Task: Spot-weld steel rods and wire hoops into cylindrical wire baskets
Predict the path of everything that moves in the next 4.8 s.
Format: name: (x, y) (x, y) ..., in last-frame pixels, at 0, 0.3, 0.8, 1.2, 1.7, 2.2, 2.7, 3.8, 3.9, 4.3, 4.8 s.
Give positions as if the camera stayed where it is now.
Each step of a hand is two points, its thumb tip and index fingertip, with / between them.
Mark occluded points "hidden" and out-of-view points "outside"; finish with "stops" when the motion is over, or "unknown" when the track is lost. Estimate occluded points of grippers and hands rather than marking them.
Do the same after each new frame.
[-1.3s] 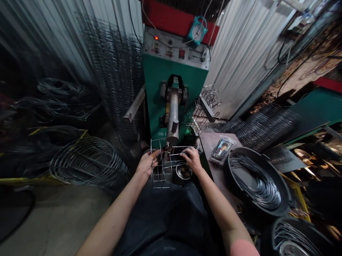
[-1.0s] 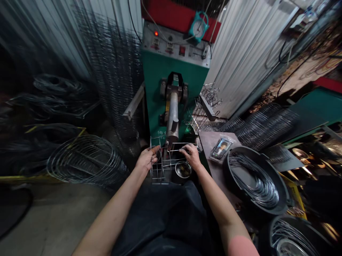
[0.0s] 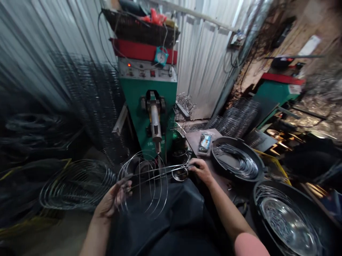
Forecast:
round wire basket: (143, 185) (154, 205) (155, 220) (156, 221) (157, 228) (160, 242) (161, 242) (164, 221) (165, 222) (165, 220) (161, 220)
left hand: (125, 182)/(127, 178) (132, 176)/(128, 160) (144, 159)/(143, 152) (148, 170)/(148, 166) (150, 167)/(151, 163) stops
right hand: (186, 166)/(185, 167) (161, 165)/(164, 164) (170, 151)/(168, 150) (168, 161)/(167, 162) (166, 163)/(165, 162) (166, 158)/(167, 163) (165, 162)/(163, 162) (165, 153)/(164, 154) (165, 153)/(164, 154) stops

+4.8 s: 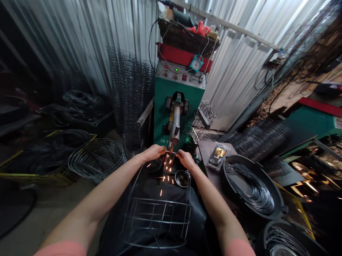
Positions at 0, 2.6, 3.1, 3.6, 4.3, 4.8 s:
round wire basket: (157, 221) hidden hidden (144, 204) (144, 195) (148, 186)
small steel wire piece: hidden hidden hidden (260, 233) (181, 178) (177, 163)
right hand: (177, 155)/(177, 157) outside outside (260, 235)/(258, 234) (181, 177)/(181, 182) (178, 163)/(177, 167)

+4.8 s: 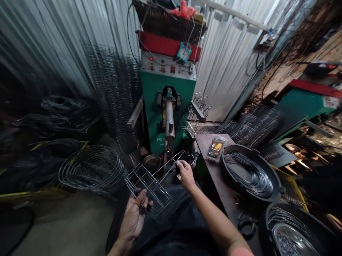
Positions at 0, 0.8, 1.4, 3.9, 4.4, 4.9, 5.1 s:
round wire basket: (148, 190) (149, 183) (149, 181) (169, 198) (161, 197) (156, 190) (155, 192)
small steel wire piece: (176, 161) (170, 154) hidden hidden hidden hidden hidden
left hand: (146, 192)/(142, 191) (147, 181)/(143, 182) (148, 177)/(144, 179) (162, 228)/(154, 210) (158, 204)/(151, 194) (155, 202)/(146, 191) (152, 207)/(145, 192)
right hand: (177, 161)/(176, 166) (171, 155)/(171, 157) (175, 156)/(174, 159) (242, 194)/(239, 190) (279, 245)/(277, 246) outside/(288, 254) outside

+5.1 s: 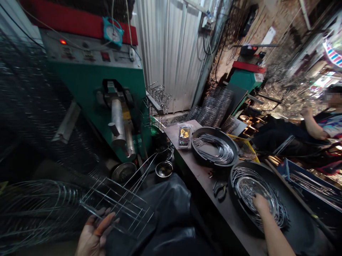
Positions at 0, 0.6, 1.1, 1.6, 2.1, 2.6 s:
round wire basket: (118, 206) (118, 207) (116, 207) (116, 204) (112, 201) (111, 197)
small steel wire piece: hidden (186, 169) (147, 166) (139, 162) (133, 158) (131, 156)
left hand: (116, 225)/(104, 212) (115, 221)/(104, 214) (110, 218)/(104, 212) (108, 212)/(105, 208) (104, 209)/(100, 206) (103, 203)/(98, 202)
right hand: (252, 196)/(250, 198) (189, 171)/(189, 173) (146, 165)/(149, 171) (140, 160)/(142, 166) (133, 158)/(135, 162) (131, 153)/(134, 158)

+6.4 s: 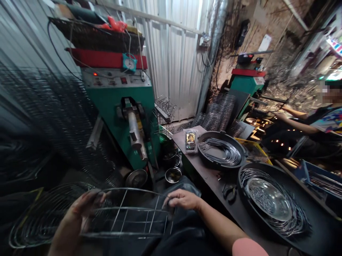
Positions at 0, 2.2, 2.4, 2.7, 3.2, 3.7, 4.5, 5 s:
round wire basket: (130, 213) hidden hidden hidden (147, 195) (140, 206) (140, 209) (138, 196)
U-shaped wire handle: hidden hidden hidden hidden (232, 129) (213, 146) (171, 169) (162, 172)
right hand: (168, 203)/(161, 206) (233, 158)/(233, 157) (233, 155)/(233, 155) unknown

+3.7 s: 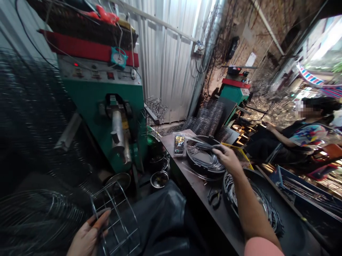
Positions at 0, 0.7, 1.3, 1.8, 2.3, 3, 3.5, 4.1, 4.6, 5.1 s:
round wire basket: (116, 219) (116, 222) (115, 207) (117, 186) (117, 184) (116, 181) (116, 182) (114, 179) (116, 179) (117, 178)
U-shaped wire handle: (200, 151) (156, 175) (146, 178) (144, 169) (141, 168) (141, 165) (143, 167) (143, 172) (138, 167) (136, 163)
left hand: (112, 219)/(106, 214) (113, 217)/(110, 214) (111, 200)/(107, 199) (114, 177)/(112, 178) (114, 175)/(112, 176) (114, 171)/(112, 173) (115, 170)/(111, 172) (115, 170)/(111, 171) (113, 168)/(112, 170) (112, 166)/(109, 168)
right hand: (213, 149)/(212, 150) (168, 168)/(165, 166) (157, 166)/(156, 166) (156, 158)/(154, 159) (152, 157)/(151, 158) (151, 154)/(151, 155) (157, 154)/(155, 154) (151, 162)/(149, 162) (142, 160)/(140, 162) (141, 158)/(139, 159)

